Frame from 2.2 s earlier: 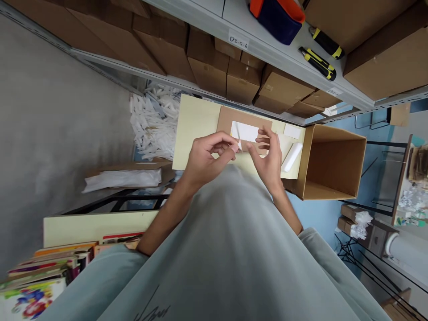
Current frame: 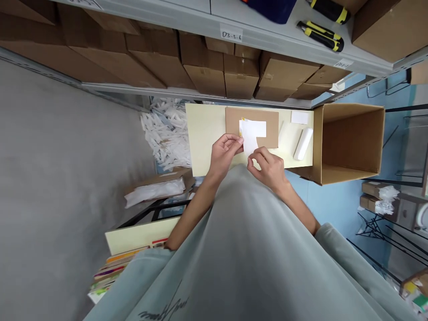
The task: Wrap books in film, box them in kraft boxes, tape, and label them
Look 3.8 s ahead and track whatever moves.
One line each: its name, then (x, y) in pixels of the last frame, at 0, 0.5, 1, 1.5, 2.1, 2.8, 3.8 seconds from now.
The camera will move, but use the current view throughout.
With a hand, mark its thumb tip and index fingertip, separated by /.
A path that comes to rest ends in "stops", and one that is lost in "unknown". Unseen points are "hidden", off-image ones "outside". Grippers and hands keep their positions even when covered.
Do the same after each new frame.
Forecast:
white label with yellow corner: (249, 136) (257, 139) (269, 140) (262, 140) (253, 126) stops
left hand: (245, 137)/(239, 141) (256, 138)/(247, 143) (264, 144)/(262, 146) (250, 137)/(243, 136) (240, 125)/(235, 127) (238, 128)/(236, 127) (246, 123)/(235, 132)
right hand: (249, 159)/(248, 162) (258, 158)/(256, 161) (275, 135)/(272, 138) (277, 142)/(279, 145) (269, 126)/(270, 129) (264, 125)/(266, 128) (264, 129)/(266, 130)

